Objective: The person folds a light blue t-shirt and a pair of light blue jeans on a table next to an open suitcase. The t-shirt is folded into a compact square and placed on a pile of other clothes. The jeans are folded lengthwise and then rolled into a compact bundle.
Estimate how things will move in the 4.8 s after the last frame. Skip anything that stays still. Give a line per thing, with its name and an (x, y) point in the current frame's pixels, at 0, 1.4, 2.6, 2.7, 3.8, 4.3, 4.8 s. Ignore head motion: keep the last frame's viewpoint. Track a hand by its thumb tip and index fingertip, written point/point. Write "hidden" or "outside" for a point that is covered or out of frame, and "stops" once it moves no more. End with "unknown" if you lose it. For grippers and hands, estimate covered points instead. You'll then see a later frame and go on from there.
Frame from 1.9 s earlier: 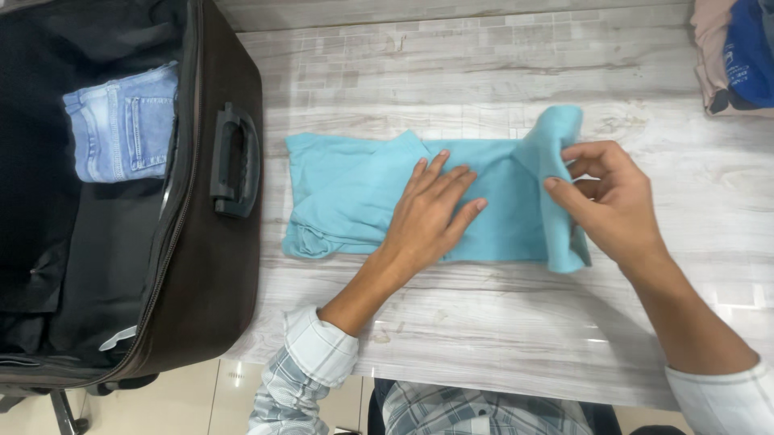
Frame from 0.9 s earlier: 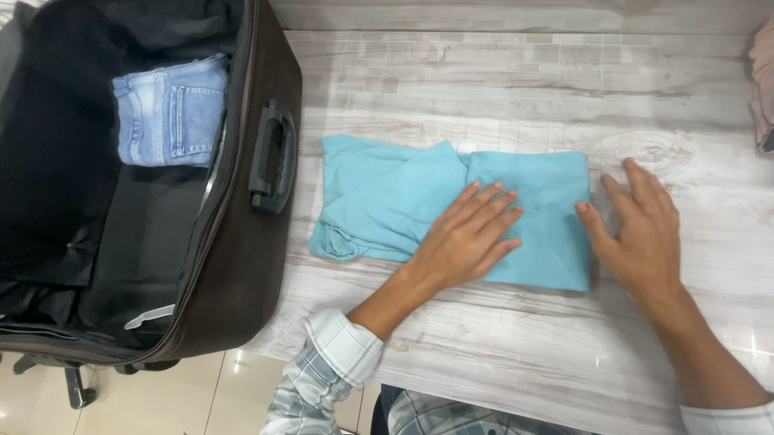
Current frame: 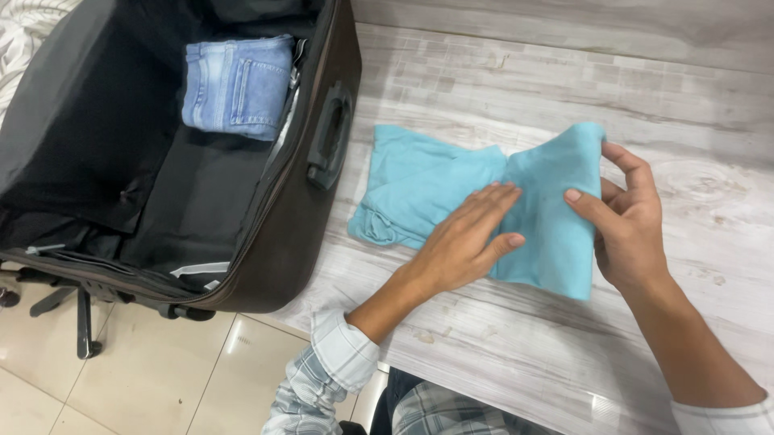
light blue t-shirt: (484, 211) (417, 190) (649, 168) (661, 148) (582, 214) (581, 222) (587, 214)
left hand: (522, 239)/(517, 191) (368, 199)/(369, 175) (579, 219)/(589, 176) (581, 210)/(594, 170) (568, 159)/(549, 150) (544, 159)/(521, 143) (539, 198)/(505, 210)
right hand: (573, 193)/(602, 147) (399, 197)/(392, 173) (678, 187)/(689, 131) (677, 204)/(687, 143) (659, 181)/(658, 169) (668, 181)/(680, 165) (666, 196)/(693, 172)

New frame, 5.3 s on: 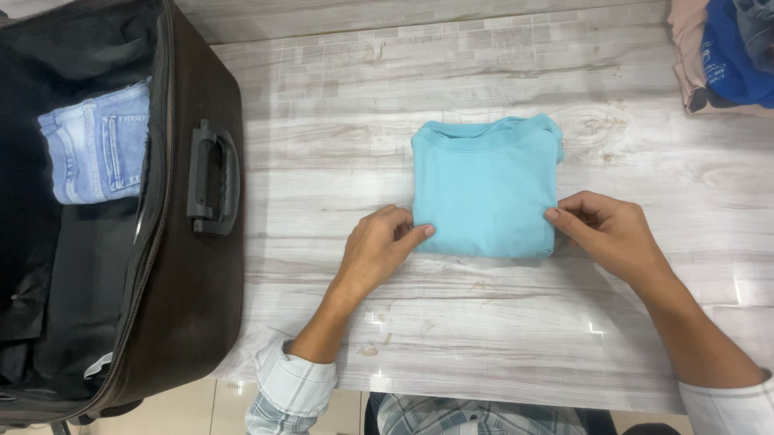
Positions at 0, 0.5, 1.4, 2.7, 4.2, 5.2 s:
left hand: (433, 229)/(418, 238) (435, 232)/(433, 244) (442, 144)/(429, 127) (442, 143)/(426, 150) (434, 147)/(421, 149) (436, 169)/(415, 154)
right hand: (551, 216)/(551, 217) (554, 228)/(549, 234) (528, 128)/(542, 119) (541, 130)/(536, 128) (538, 154)/(552, 153) (558, 155)/(567, 150)

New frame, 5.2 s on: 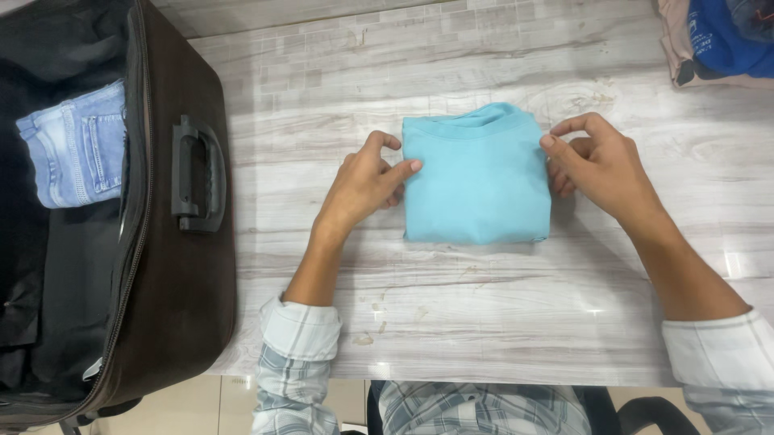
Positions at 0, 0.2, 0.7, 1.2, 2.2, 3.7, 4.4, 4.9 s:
left hand: (421, 161)/(400, 146) (424, 202)/(398, 175) (424, 221)/(404, 188) (469, 175)/(447, 130) (435, 145)/(392, 111) (478, 189)/(463, 128) (420, 121)/(416, 115) (431, 200)/(418, 202)
right hand: (545, 140)/(555, 134) (551, 193)/(561, 172) (555, 212)/(557, 187) (471, 187)/(469, 139) (502, 147)/(540, 92) (476, 172)/(481, 122) (530, 122)/(528, 106) (530, 175)/(542, 193)

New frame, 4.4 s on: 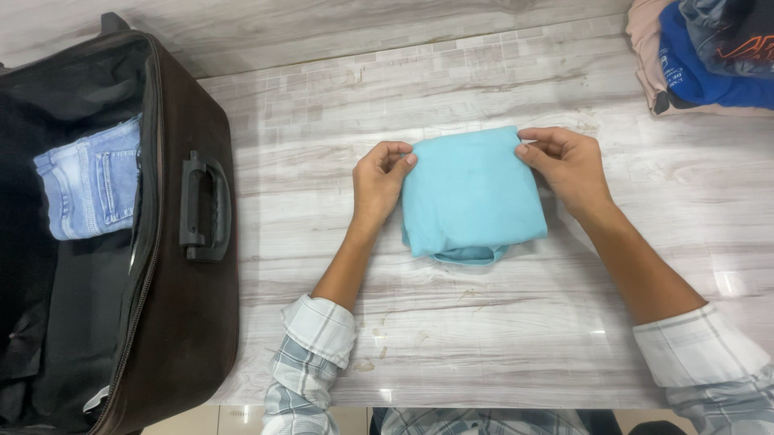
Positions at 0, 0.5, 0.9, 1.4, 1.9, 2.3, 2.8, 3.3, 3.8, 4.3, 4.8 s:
light blue t-shirt: (472, 193) (473, 195) (471, 197) (474, 197) (592, 176) (676, 186) (630, 198) (592, 219) (624, 202) outside outside
left hand: (417, 151)/(413, 146) (429, 225)/(417, 227) (422, 213)/(403, 222) (435, 204)/(417, 163) (513, 193)/(512, 141) (611, 176)/(600, 138) (529, 184)/(554, 191) (544, 191)/(522, 165) (595, 175)/(570, 149) (771, 4)/outside outside
right hand: (520, 151)/(518, 137) (523, 200)/(535, 217) (537, 194)/(542, 206) (514, 205)/(524, 158) (646, 201)/(685, 150) (735, 203)/(771, 146) (667, 226)/(675, 219) (641, 204)/(636, 186) (670, 200)/(659, 190) outside outside

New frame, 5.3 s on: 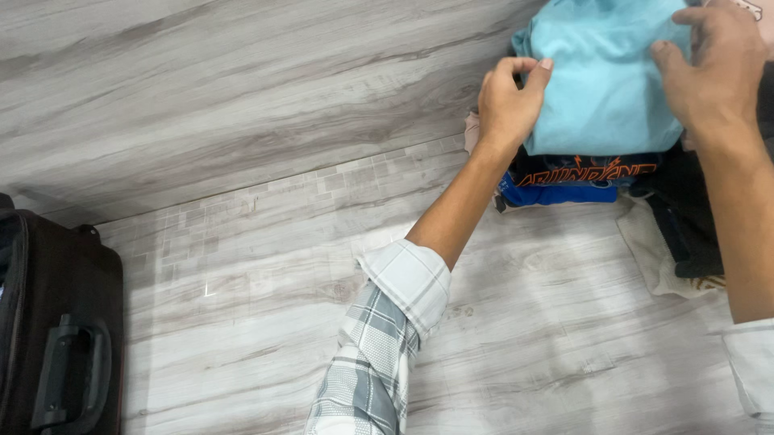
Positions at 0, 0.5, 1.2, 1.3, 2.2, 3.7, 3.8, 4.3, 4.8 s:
light blue t-shirt: (605, 75) (522, 130) stops
light blue jeans: outside outside outside outside (1, 340) (318, 278) (342, 287) (355, 301) (358, 300)
left hand: (549, 67)/(534, 68) (448, 143)/(448, 118) outside outside (14, 367)/(10, 326) (204, 270)/(233, 244) (232, 234)/(233, 226) (320, 296)/(301, 261) (290, 283)/(277, 265)
right hand: (661, 52)/(684, 24) (494, 117)/(503, 101) (66, 312)/(50, 311) (13, 335)/outside outside (437, 179)/(432, 183) (452, 200)/(452, 188) (384, 332)/(400, 258) (437, 279)/(424, 250)

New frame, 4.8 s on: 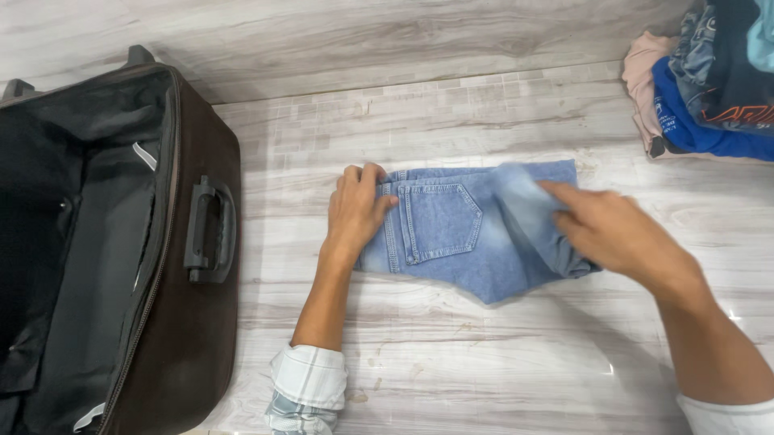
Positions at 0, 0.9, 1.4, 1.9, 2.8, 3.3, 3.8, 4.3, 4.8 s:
light blue jeans: (472, 230) (484, 192) (497, 198) (499, 199) (501, 216) (522, 223) (533, 274) (512, 227) (493, 214)
left hand: (394, 201)/(382, 180) (350, 186)/(339, 163) (324, 190)/(310, 168) (319, 179)/(312, 166) (296, 189)/(297, 174) (249, 248)/(251, 231) (286, 296)/(290, 286) (368, 207)/(334, 176) (358, 201)/(323, 173)
right hand: (568, 223)/(553, 189) (621, 150)/(634, 111) (639, 169)/(675, 139) (658, 177)/(631, 150) (661, 195)/(657, 170) outside unknown

